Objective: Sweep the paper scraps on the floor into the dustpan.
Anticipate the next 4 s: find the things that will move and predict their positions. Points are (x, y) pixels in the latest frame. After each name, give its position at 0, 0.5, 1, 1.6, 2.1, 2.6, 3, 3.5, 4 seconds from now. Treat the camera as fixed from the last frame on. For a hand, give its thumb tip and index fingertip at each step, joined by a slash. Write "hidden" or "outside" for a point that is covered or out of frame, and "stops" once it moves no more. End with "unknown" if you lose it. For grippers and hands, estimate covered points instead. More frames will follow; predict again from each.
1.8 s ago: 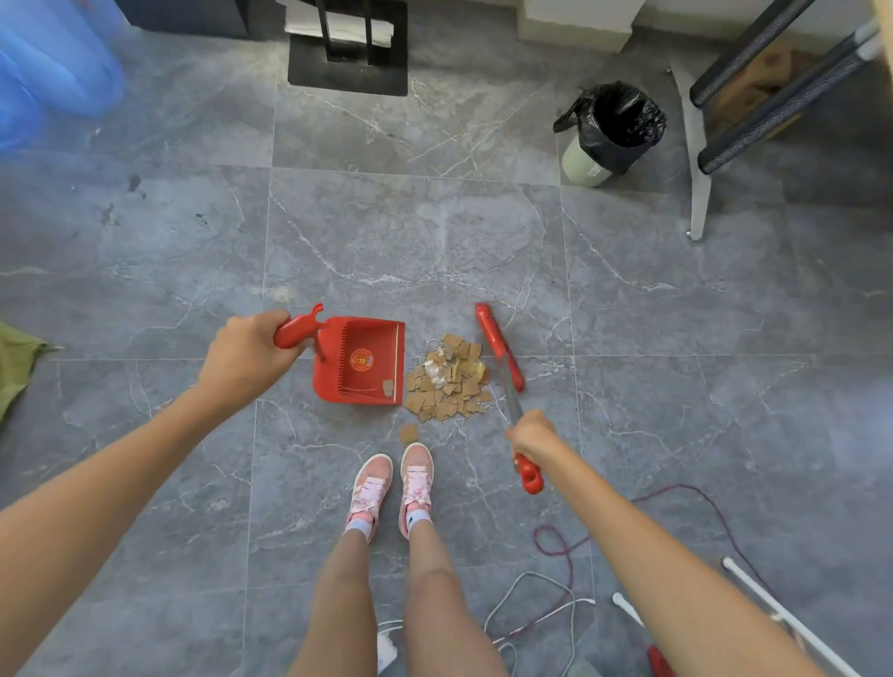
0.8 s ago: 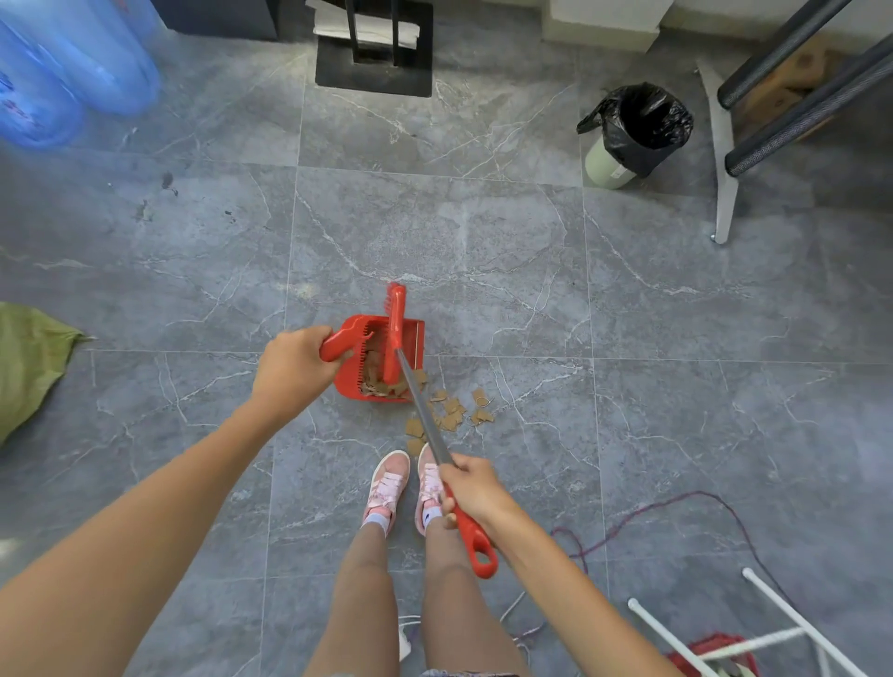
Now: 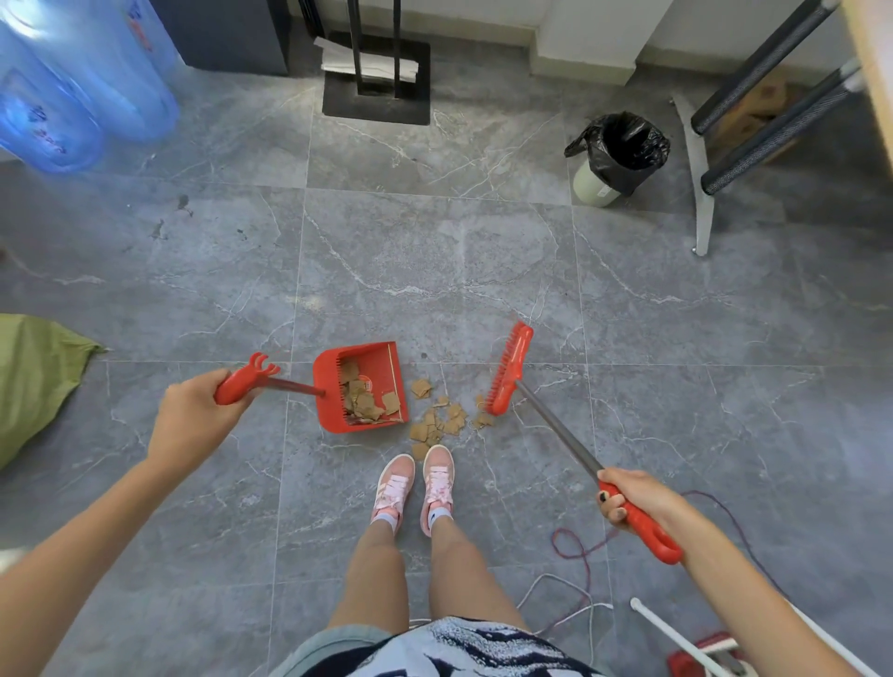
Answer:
red long-handled dustpan: (352, 387) (355, 447) (357, 469) (334, 471) (323, 477) (320, 494) (349, 491) (372, 495) (370, 507)
red broom with metal shaft: (544, 413) (555, 476) (520, 489) (418, 490) (376, 507) (472, 519) (508, 538) (439, 526) (468, 548)
pile of brown paper scraps: (366, 396) (367, 457) (370, 474) (356, 474) (334, 476) (344, 489) (372, 487) (391, 492) (391, 502)
left hand: (257, 390)/(231, 409) (263, 447)/(238, 468) (293, 472)/(278, 490) (304, 465)/(284, 485) (294, 473)/(274, 497) (243, 496)/(220, 524) (266, 500)/(248, 524) (338, 506)/(324, 523) (334, 532)/(317, 563)
right hand: (598, 479)/(605, 480) (590, 525)/(589, 527) (530, 534)/(529, 542) (416, 549)/(421, 550) (416, 594)/(405, 594) (541, 610)/(534, 599) (547, 602)/(547, 606) (460, 575)/(462, 584) (525, 629)/(522, 635)

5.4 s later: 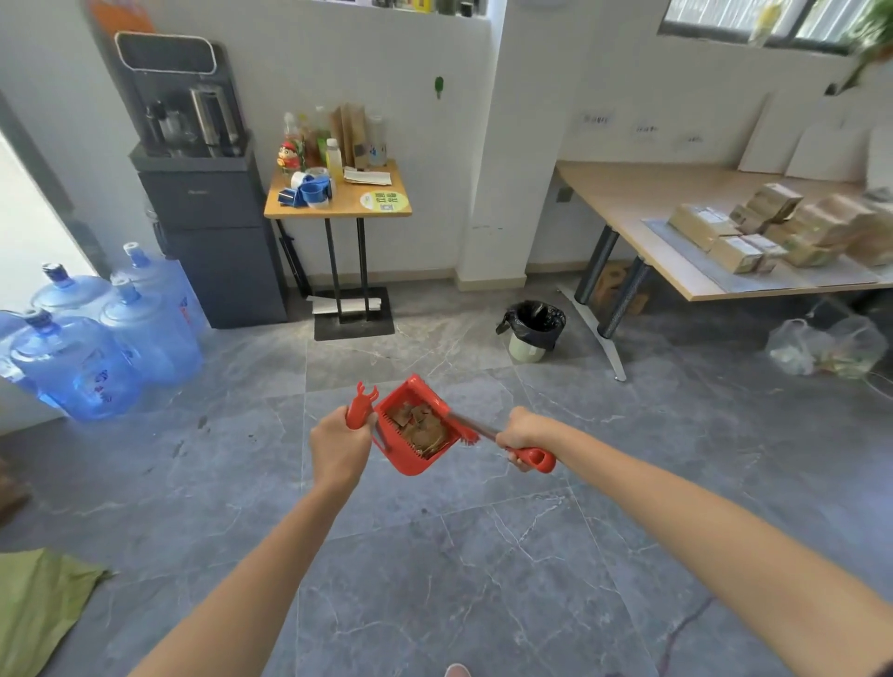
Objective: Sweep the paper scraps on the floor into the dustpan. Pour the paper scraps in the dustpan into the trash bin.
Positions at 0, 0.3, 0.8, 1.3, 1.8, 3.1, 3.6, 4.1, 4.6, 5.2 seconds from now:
red long-handled dustpan: (407, 430) (409, 431) (430, 392) (486, 344) (507, 317) (524, 243) (523, 227) (519, 199) (541, 184) (555, 193)
red broom with metal shaft: (472, 426) (472, 427) (492, 397) (541, 351) (563, 324) (561, 253) (561, 231) (554, 203) (579, 196) (592, 216)
pile of brown paper scraps: (420, 429) (422, 430) (441, 394) (494, 346) (515, 322) (530, 249) (528, 231) (524, 203) (543, 191) (558, 200)
left hand: (371, 413)/(369, 430) (375, 410)/(371, 426) (397, 369)/(391, 386) (453, 313)/(449, 322) (476, 286)/(473, 291) (505, 218)/(500, 222) (502, 202)/(497, 205) (505, 170)/(498, 176) (525, 160)/(516, 165) (539, 192)/(530, 190)
right hand: (507, 446)/(508, 444) (513, 449)/(511, 447) (537, 418)/(534, 416) (579, 365)/(579, 364) (601, 336)/(602, 337) (587, 262)/(589, 261) (583, 239)/(587, 235) (575, 210)/(577, 209) (600, 204)/(601, 204) (602, 232)/(601, 228)

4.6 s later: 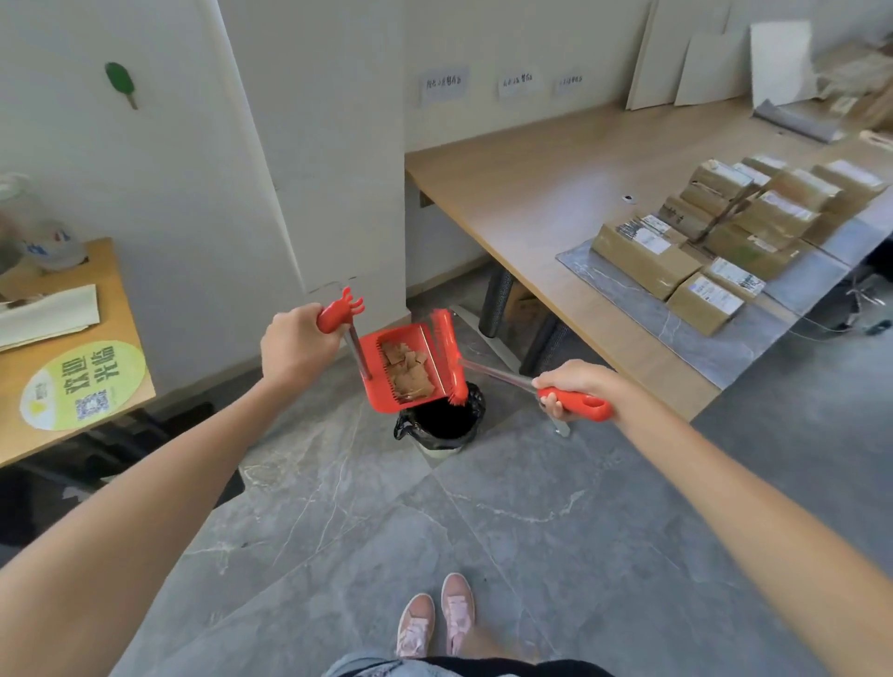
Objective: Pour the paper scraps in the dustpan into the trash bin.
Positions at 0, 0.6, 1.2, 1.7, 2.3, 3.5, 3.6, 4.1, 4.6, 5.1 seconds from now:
red long-handled dustpan: (398, 368) (432, 346) (437, 346) (444, 362) (443, 361) (456, 346) (459, 350) (455, 341) (421, 322) (365, 326)
red broom with metal shaft: (486, 371) (514, 369) (509, 388) (527, 390) (516, 387) (523, 380) (523, 380) (529, 368) (511, 334) (440, 328)
pile of brown paper scraps: (407, 373) (440, 350) (447, 349) (455, 368) (458, 374) (444, 424) stops
left hand: (344, 322)/(326, 338) (398, 351)/(378, 356) (448, 441)/(416, 454) (444, 463)/(405, 464) (444, 469)/(409, 450) (442, 450)/(414, 426) (444, 467)/(418, 441) (422, 422)/(385, 407) (383, 323)/(334, 341) (322, 294)/(285, 328)
right hand: (535, 385)/(539, 393) (542, 406)/(540, 402) (533, 429)/(534, 430) (550, 433)/(548, 428) (537, 423)/(540, 420) (544, 408)/(543, 407) (544, 409)/(544, 405) (552, 398)/(553, 398) (545, 360)/(543, 360) (480, 341)/(483, 341)

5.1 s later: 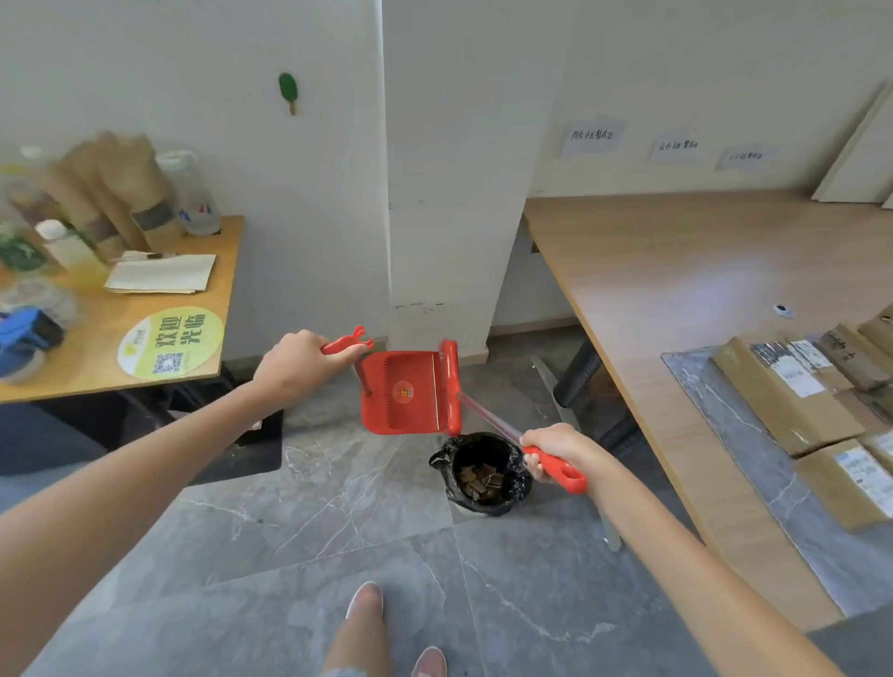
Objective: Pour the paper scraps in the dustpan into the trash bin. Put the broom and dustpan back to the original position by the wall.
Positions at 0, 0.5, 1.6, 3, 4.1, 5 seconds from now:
red long-handled dustpan: (399, 392) (320, 343) (312, 282) (308, 297) stops
red broom with metal shaft: (484, 415) (399, 363) (362, 299) (325, 289) (307, 277) (300, 274)
left hand: (366, 346)/(317, 371) (303, 302)/(261, 323) (315, 270)/(293, 287) (322, 308)/(318, 308) (317, 312)/(324, 312) (315, 312)/(316, 316)
right hand: (524, 446)/(527, 449) (431, 378)/(433, 378) (381, 309)/(380, 304) (318, 298)/(326, 303) (311, 282)/(318, 276) (301, 281)/(315, 280)

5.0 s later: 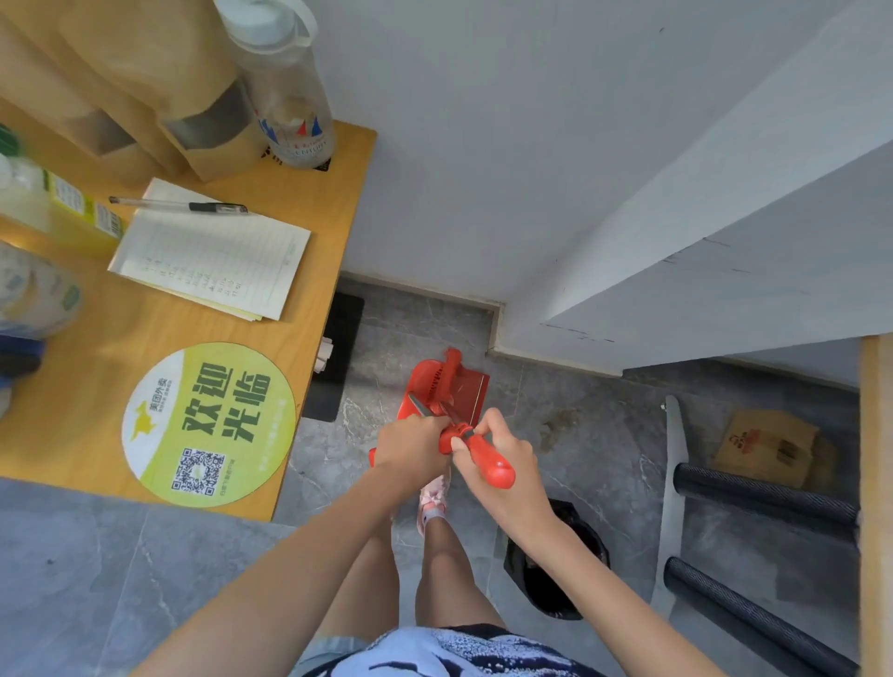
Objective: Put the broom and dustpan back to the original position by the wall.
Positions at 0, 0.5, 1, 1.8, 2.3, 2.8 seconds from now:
red long-handled dustpan: (438, 392) (455, 454) (507, 464) (483, 271) (480, 237) (477, 242)
red broom with metal shaft: (455, 417) (491, 387) (524, 299) (529, 162) (520, 148) (513, 160)
left hand: (450, 438)/(448, 431) (471, 397)/(451, 412) (518, 277)/(494, 272) (521, 163)/(503, 170) (512, 156)/(496, 160) (507, 166)/(492, 172)
right hand: (454, 443)/(479, 447) (494, 388)/(496, 373) (672, 191)/(641, 156) (585, 42)/(566, 65) (561, 56)/(548, 67) (554, 69)/(541, 78)

